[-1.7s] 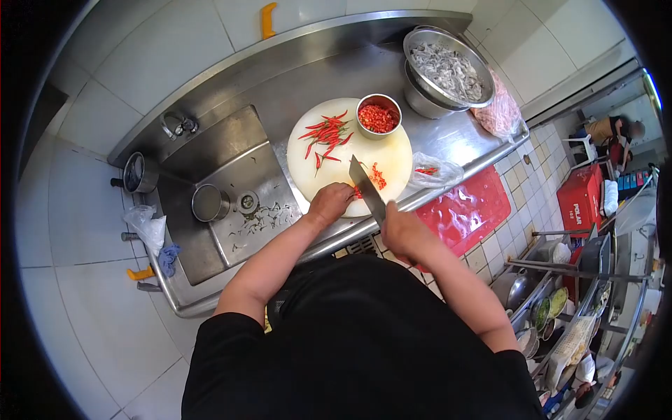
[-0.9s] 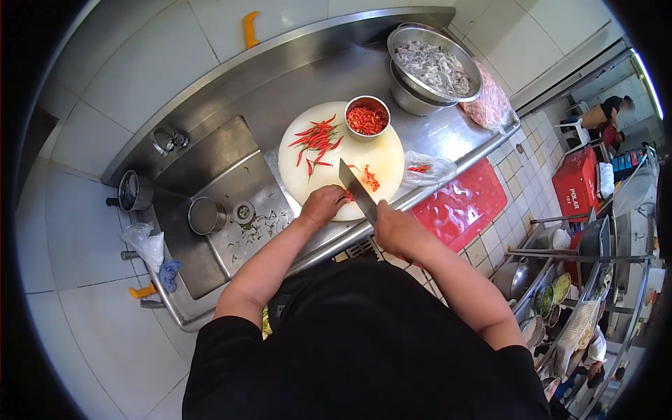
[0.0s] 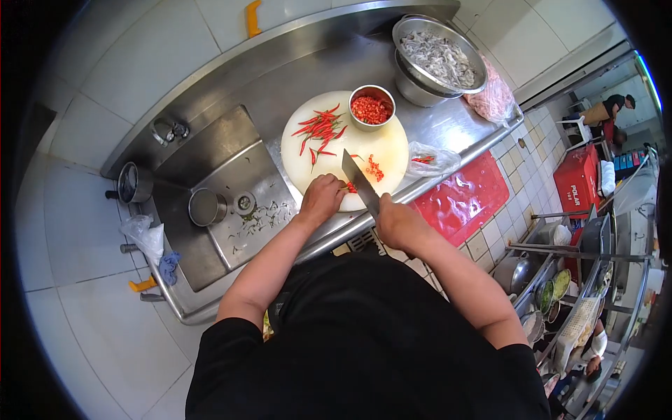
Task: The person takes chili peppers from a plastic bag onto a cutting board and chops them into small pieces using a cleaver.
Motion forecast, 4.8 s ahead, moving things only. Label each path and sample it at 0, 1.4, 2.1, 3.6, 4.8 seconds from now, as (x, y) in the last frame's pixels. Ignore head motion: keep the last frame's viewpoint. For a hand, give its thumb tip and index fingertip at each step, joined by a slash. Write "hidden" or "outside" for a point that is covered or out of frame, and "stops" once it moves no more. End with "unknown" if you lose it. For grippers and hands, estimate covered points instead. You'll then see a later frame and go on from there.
steel cleaver: (363, 187) (360, 192) (366, 193) (377, 197) (376, 197)
left hand: (347, 193)/(344, 185) (345, 192)/(344, 189) (319, 196)/(318, 194) (327, 161)/(320, 153) (329, 165)/(326, 160)
right hand: (386, 218)/(389, 210) (380, 226)/(384, 218) (385, 222)/(390, 213) (392, 226)/(397, 221) (392, 227)/(398, 223)

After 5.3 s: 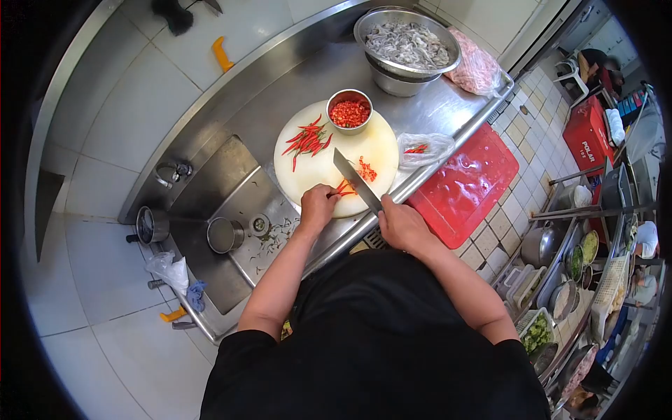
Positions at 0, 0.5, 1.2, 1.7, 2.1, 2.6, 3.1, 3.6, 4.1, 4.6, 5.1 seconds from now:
steel cleaver: (359, 184) (357, 190) (356, 191) (350, 186) (348, 186) (346, 182) (350, 191) (350, 186) (348, 191) (352, 197) (359, 204)
left hand: (338, 196)/(335, 193) (342, 198)/(338, 196) (344, 197)/(339, 195) (344, 197)/(340, 195) (342, 196)/(341, 192) (340, 197)/(341, 193) (339, 198)/(337, 192) (334, 194)/(331, 188) (336, 199)/(336, 195) (337, 198)/(337, 197) (279, 206)/(279, 203)
right hand: (383, 214)/(387, 207) (382, 217)/(385, 210) (384, 219)/(386, 212) (380, 214)/(381, 207) (380, 212)/(380, 204) (375, 206)/(376, 198) (378, 217)/(381, 211) (375, 209)/(381, 201) (376, 219)/(378, 212) (377, 226)/(381, 218) (384, 228)/(388, 220)

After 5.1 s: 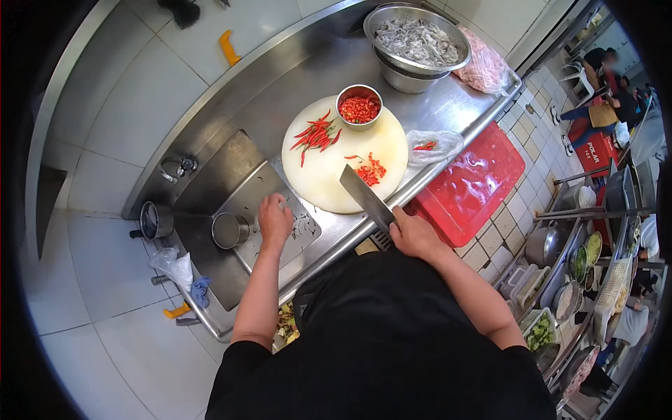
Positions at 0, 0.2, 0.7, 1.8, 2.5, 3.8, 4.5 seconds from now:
steel cleaver: (369, 201) (374, 199) (379, 203) (384, 177) (383, 183) (372, 181) (371, 181)
small bunch of red chilies: hidden hidden (350, 158) (356, 184) (354, 183) (360, 187) (361, 186)
left hand: (287, 202)/(287, 198) (292, 170)/(298, 162) (341, 159)/(337, 152) (351, 188)/(355, 184) (345, 187)/(345, 184) (355, 192)/(354, 191) (356, 191)/(354, 192)
right hand: (394, 225)/(398, 216) (397, 225)/(402, 218) (401, 229)/(405, 218) (406, 201)/(409, 194) (403, 209)/(407, 202) (402, 214)/(402, 206) (397, 210)/(398, 202)

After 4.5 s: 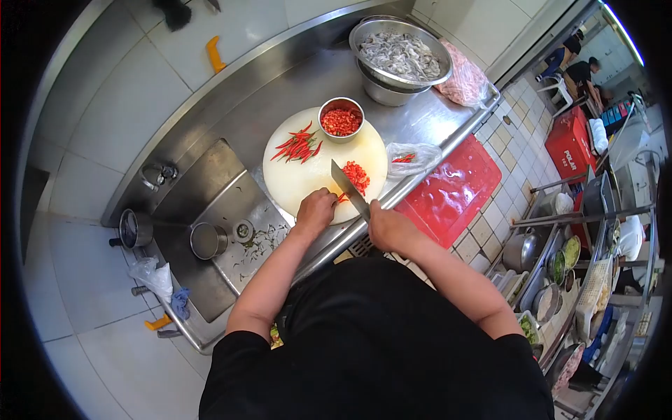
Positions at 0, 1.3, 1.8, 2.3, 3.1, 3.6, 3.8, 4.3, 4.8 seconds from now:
small bunch of red chilies: hidden hidden hidden hidden hidden (280, 151) (280, 151) (281, 161) (302, 184)
left hand: (336, 202)/(334, 203) (338, 202)/(336, 201) (339, 202)/(336, 199) (338, 202)/(335, 199) (335, 201)/(331, 200) (251, 211)/(247, 208) (269, 164)/(268, 155) (282, 171)/(278, 166) (290, 182)/(297, 177)
right hand: (377, 222)/(379, 213) (376, 219)/(378, 213) (377, 224)/(380, 218) (379, 231)/(380, 222) (373, 228)/(378, 221) (383, 230)/(387, 223) stops

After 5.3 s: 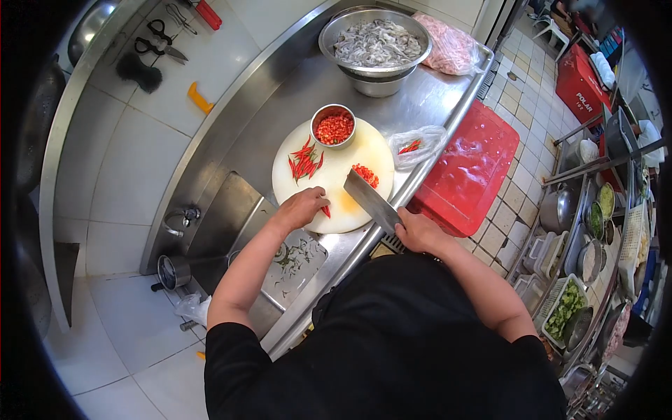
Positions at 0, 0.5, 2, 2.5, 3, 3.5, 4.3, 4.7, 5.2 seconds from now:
steel cleaver: (373, 204) (372, 201) (353, 195) (355, 198) (354, 196) (350, 194) (353, 200) stops
small bunch of red chilies: (326, 210) (339, 206) (348, 205) stops
left hand: (320, 207)/(327, 201) (336, 220)/(332, 205) (343, 212)/(341, 208) stops
right hand: (399, 225)/(404, 219) (399, 221)/(403, 214) (386, 214)/(385, 206) (387, 222)/(387, 214) (387, 223)/(388, 215) (383, 218)/(383, 210) (383, 222)/(385, 216) (382, 224)/(384, 217) (383, 229)/(386, 219)

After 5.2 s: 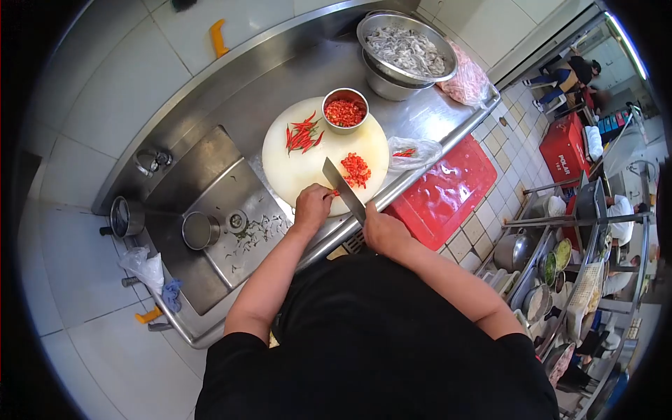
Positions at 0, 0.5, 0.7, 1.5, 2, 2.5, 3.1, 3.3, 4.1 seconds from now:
steel cleaver: (345, 191) (342, 188) (343, 189) (356, 194) (359, 196) (360, 196) (361, 197) (361, 196) (360, 189)
small bunch of red chilies: hidden hidden hidden (289, 137) (287, 141) (319, 170) (313, 163) (324, 172) (332, 187)
left hand: (331, 195)/(332, 192) (331, 196)/(331, 194) (329, 196)/(329, 193) (261, 198)/(256, 194) (279, 134)/(284, 131) (316, 176)/(311, 172) (308, 164)/(306, 161) (320, 179)/(318, 176) (326, 193)/(324, 187)
right hand: (368, 221)/(372, 213) (369, 217)/(371, 209) (367, 216)/(370, 210) (379, 221)/(384, 215) (379, 225)/(386, 220) (380, 225)/(386, 220) (382, 223)/(387, 219) (381, 223)/(386, 219) (381, 218)/(385, 213)

